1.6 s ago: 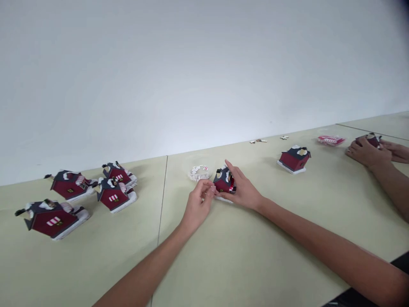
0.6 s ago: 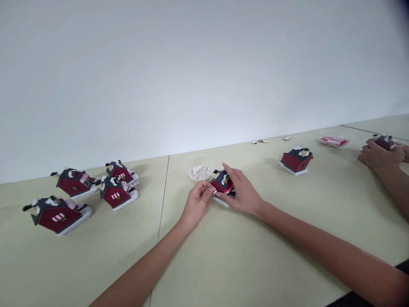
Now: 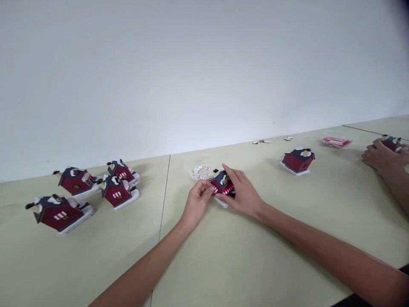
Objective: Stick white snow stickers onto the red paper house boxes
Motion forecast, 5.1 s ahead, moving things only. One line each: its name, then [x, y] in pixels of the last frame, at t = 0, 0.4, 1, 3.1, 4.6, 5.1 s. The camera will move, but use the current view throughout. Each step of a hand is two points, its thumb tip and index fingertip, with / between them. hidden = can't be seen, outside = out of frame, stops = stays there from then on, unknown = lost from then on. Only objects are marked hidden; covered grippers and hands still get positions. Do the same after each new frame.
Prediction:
red paper house with dark roof: [222, 186] [223, 186] [225, 187] [29, 258] stops
red paper house with dark roof: [297, 161] [297, 161] [297, 161] [259, 174] [240, 193] [243, 191]
red-and-white striped sticker: [214, 190] [215, 190] [218, 191] hidden [29, 259] [29, 259]
right hand: [218, 196]/[223, 164] [218, 196]/[222, 165] [221, 196]/[222, 167] [256, 169]/[260, 160] [237, 195]/[242, 169] [239, 194]/[243, 167]

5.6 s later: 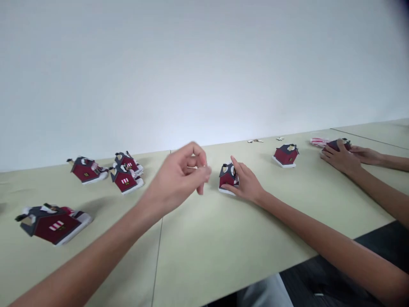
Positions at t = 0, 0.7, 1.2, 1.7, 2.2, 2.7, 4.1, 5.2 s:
red paper house with dark roof: [228, 178] [214, 171] stops
right hand: [222, 185]/[230, 155] [211, 178]/[215, 153] [211, 179]/[216, 156] [211, 180]/[215, 157] [211, 180]/[214, 158] [211, 180]/[215, 157] [212, 181]/[215, 157] [213, 178]/[216, 156]

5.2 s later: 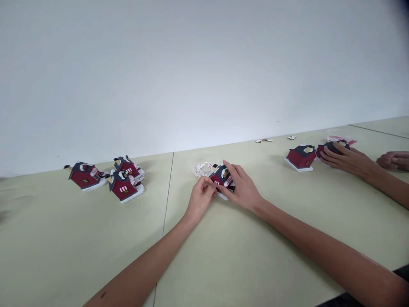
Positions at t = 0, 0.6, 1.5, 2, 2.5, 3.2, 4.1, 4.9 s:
red paper house with dark roof: [222, 181] [224, 180] [223, 180] [223, 180] [223, 180] [223, 180] [221, 189] [59, 254]
red-and-white striped sticker: [216, 183] [218, 184] [218, 183] [218, 183] [218, 183] [218, 183] [226, 193] [78, 234]
left hand: [216, 184]/[213, 187] [220, 183]/[214, 177] [220, 183]/[215, 177] [220, 182]/[215, 177] [219, 183]/[214, 177] [220, 184]/[214, 178] [226, 197]/[219, 169] [83, 226]/[68, 206]
right hand: [221, 186]/[224, 162] [222, 186]/[225, 161] [222, 186]/[226, 161] [222, 185]/[226, 162] [222, 185]/[226, 162] [222, 184]/[226, 162] [221, 200]/[219, 168] [295, 146]/[297, 138]

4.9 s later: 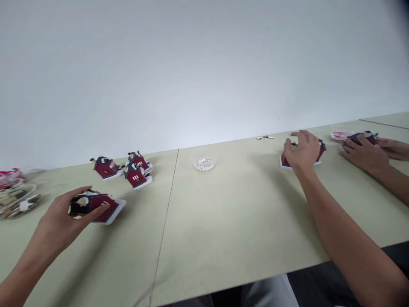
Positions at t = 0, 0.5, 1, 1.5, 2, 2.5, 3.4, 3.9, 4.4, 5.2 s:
red paper house with dark roof: [97, 207] [71, 203] [77, 202] [77, 202] hidden hidden hidden hidden hidden hidden
red paper house with dark roof: [289, 157] [290, 155] [260, 158] [236, 168] [235, 166] [233, 166] [233, 167] [229, 167] stops
red-and-white striped sticker: [105, 205] [79, 199] [78, 199] [77, 198] hidden hidden hidden hidden hidden hidden
left hand: [109, 200]/[97, 185] [83, 195]/[67, 187] [105, 178]/[98, 169] [211, 165]/[211, 162] [209, 162]/[210, 160] [207, 170]/[206, 168] [222, 175]/[223, 172] [220, 174]/[221, 177] [215, 168]/[219, 170] [217, 168]/[218, 168]
right hand: [290, 139]/[293, 132] [286, 146]/[290, 138] [255, 149]/[257, 141] [232, 164]/[232, 150] [228, 169]/[232, 150] [227, 168]/[230, 150] [226, 172]/[233, 146] [224, 174]/[230, 148] [222, 173]/[228, 148] [221, 176]/[230, 148]

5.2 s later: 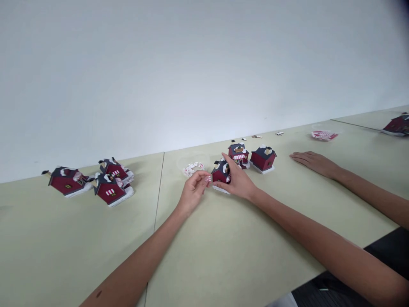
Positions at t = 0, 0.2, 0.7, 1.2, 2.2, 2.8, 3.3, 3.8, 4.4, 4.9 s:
red paper house with dark roof: [221, 176] [221, 177] [219, 178] [220, 179] [221, 179] [220, 179] [224, 185] [216, 196] [71, 225] [45, 224]
red-and-white striped sticker: [210, 178] [210, 180] [211, 182] [213, 182] [214, 183] [214, 183] [224, 191] [168, 204] [78, 224] [59, 225]
left hand: [210, 177]/[211, 176] [212, 178]/[210, 177] [214, 180]/[210, 180] [215, 181]/[211, 184] [216, 182]/[212, 186] [215, 181]/[210, 186] [222, 192]/[213, 171] [218, 207]/[223, 180] [74, 221]/[62, 205] [52, 205]/[43, 199]
right hand: [214, 184]/[222, 153] [213, 187]/[221, 154] [212, 189]/[217, 157] [214, 186]/[217, 158] [215, 186]/[217, 159] [215, 187]/[217, 159] [219, 199]/[218, 159] [215, 206]/[211, 166] [287, 137]/[283, 135] [269, 148]/[261, 147]

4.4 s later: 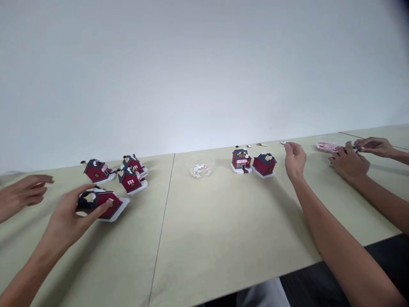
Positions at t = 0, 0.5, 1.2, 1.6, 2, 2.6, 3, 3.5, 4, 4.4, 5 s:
red paper house with dark roof: [102, 204] [83, 201] [78, 200] stops
red paper house with dark roof: [264, 165] [263, 165] [255, 174] [239, 179] [227, 183] [227, 183] [227, 183] [227, 183] [212, 193] [211, 193] [212, 187]
red-and-white striped sticker: [110, 201] [96, 200] [78, 199] stops
red-and-white striped sticker: hidden hidden hidden hidden [208, 183] [207, 183] [207, 184] [208, 184] [200, 178] [199, 179] [195, 178]
small brown-and-white roof decoration: [249, 146] [249, 146] [249, 146] [249, 146] [249, 146] [247, 143] [260, 142] [228, 163] [216, 178] stops
left hand: [108, 198]/[100, 185] [94, 185]/[84, 181] [201, 173]/[200, 170] [203, 166]/[202, 164] [207, 182]/[207, 184] unknown
right hand: [286, 145]/[283, 143] [270, 154]/[263, 153] [252, 167]/[254, 161] [236, 173]/[237, 165] [264, 146]/[263, 146] [244, 146]/[246, 144] [261, 139]/[259, 140] [230, 160]/[228, 160] [221, 174]/[217, 176] [219, 177]/[213, 177] [207, 192]/[209, 167]

